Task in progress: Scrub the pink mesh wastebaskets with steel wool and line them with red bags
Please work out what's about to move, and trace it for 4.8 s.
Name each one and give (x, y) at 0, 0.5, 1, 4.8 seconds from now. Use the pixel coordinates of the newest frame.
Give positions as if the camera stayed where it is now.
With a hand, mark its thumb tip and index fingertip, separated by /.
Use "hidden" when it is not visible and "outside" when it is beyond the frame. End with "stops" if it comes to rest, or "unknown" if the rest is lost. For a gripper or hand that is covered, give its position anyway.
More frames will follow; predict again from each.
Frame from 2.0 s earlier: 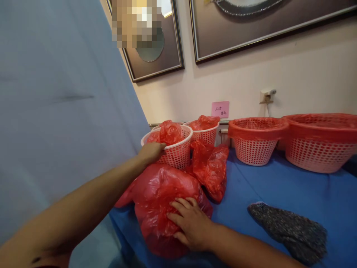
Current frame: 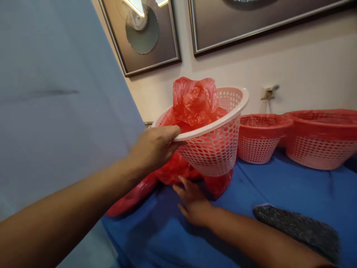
pink mesh wastebasket: (208, 134) (287, 169) (289, 171) (290, 168)
crumpled red bag liner: (195, 112) (273, 149) (276, 152) (160, 156)
left hand: (181, 141)/(177, 146) (251, 180)/(249, 185) (288, 174)/(284, 133) (157, 156)/(150, 146)
right hand: (181, 207)/(174, 187) outside (313, 180)/(317, 177) (300, 171)/(317, 166)

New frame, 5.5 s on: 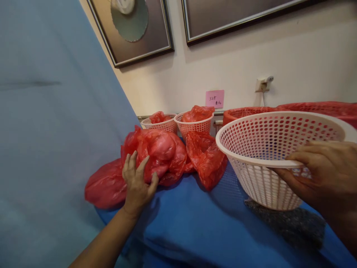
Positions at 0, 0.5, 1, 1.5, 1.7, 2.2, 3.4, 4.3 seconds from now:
pink mesh wastebasket: (276, 160) (278, 158) (259, 166) (278, 155) (274, 157) (272, 151) (260, 154) (264, 156)
gray steel wool scrubbing cloth: (290, 223) (290, 223) (290, 223) (271, 205) (276, 217) (277, 157) (300, 165) (298, 166)
left hand: (154, 172)/(148, 158) (172, 187)/(178, 181) (250, 149)/(247, 150) (254, 170)/(253, 167) (253, 179)/(253, 175) (258, 169)/(257, 162) (260, 193)/(263, 191) (254, 183)/(257, 177)
right hand: (273, 162)/(289, 164) (250, 174)/(249, 177) unknown

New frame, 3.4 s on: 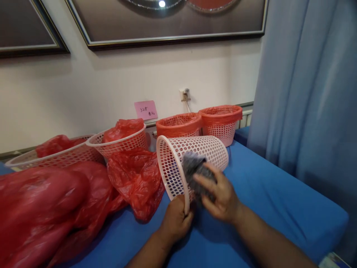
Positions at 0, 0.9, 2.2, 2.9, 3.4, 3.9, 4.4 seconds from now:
gray steel wool scrubbing cloth: (198, 173) (202, 172) (226, 160) (229, 158) (218, 160) (204, 172) (200, 187)
left hand: (195, 207)/(199, 201) (186, 201)/(189, 191) (191, 202)/(195, 191) (194, 205)/(204, 193) (192, 203)/(195, 190) (198, 207)/(205, 199) (201, 209)/(204, 198)
right hand: (207, 190)/(198, 173) (212, 185)/(204, 170) (225, 164)/(224, 153) (228, 160)/(228, 149) (220, 171)/(218, 158) (213, 186)/(206, 171) (206, 205)/(194, 190)

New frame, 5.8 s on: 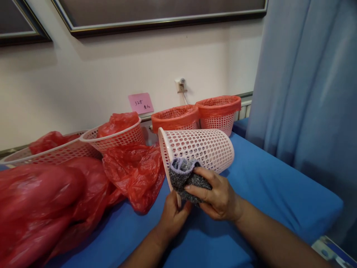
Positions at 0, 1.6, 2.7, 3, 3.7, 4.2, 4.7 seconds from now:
pink mesh wastebasket: (195, 156) (187, 163) (193, 157) (187, 160) (186, 159) (192, 158) (188, 159)
gray steel wool scrubbing cloth: (188, 179) (230, 151) (193, 183) (229, 152) (223, 148) (234, 150) (217, 152)
left hand: (192, 198)/(194, 187) (200, 207)/(203, 193) (191, 194)/(195, 192) (191, 195)/(195, 185) (191, 195)/(198, 184) (194, 196)/(205, 188) (191, 195)/(196, 186)
right hand: (201, 197)/(186, 187) (229, 151)/(230, 140) (205, 197)/(192, 184) (228, 152)/(231, 143) (223, 156)/(223, 144) (232, 149)/(234, 140) (221, 164)/(217, 150)

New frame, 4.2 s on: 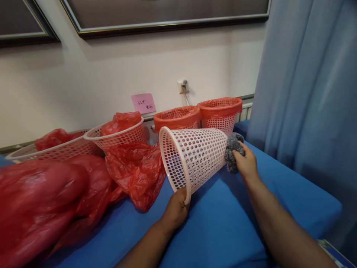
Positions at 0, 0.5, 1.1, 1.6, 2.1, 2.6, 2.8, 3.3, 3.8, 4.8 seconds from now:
gray steel wool scrubbing cloth: (234, 151) (217, 153) (212, 157) (192, 183) (226, 150) (229, 148) (224, 149) (206, 145) (185, 181) (228, 147)
left hand: (193, 195)/(204, 188) (191, 194)/(195, 185) (192, 196)/(200, 188) (193, 199)/(197, 192) (188, 192)/(190, 182) (190, 197)/(197, 184) (187, 195)/(193, 182) (184, 194)/(193, 183) (190, 196)/(190, 186) (191, 194)/(199, 181)
right hand: (232, 151)/(234, 142) (221, 164)/(217, 151) (217, 170)/(213, 155) (201, 205)/(186, 191) (223, 156)/(229, 144) (226, 152)/(230, 145) (212, 160)/(224, 144) (207, 162)/(202, 147) (195, 208)/(179, 194) (223, 149)/(227, 139)

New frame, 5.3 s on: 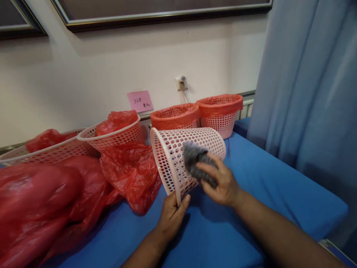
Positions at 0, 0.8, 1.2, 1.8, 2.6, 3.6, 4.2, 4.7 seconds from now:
gray steel wool scrubbing cloth: (199, 163) (228, 150) (190, 186) (201, 165) (189, 183) (209, 154) (189, 184) (216, 149)
left hand: (188, 196)/(193, 185) (190, 200)/(199, 186) (194, 204)/(195, 190) (190, 205)/(199, 189) (198, 205)/(197, 193) (190, 198)/(199, 186) (190, 198)/(190, 193) (189, 194)/(192, 184)
right hand: (205, 179)/(199, 163) (225, 147)/(226, 140) (200, 216)/(186, 198) (204, 187)/(198, 167) (200, 214)/(186, 197) (214, 166)/(211, 151) (200, 209)/(186, 195) (216, 159)/(215, 144)

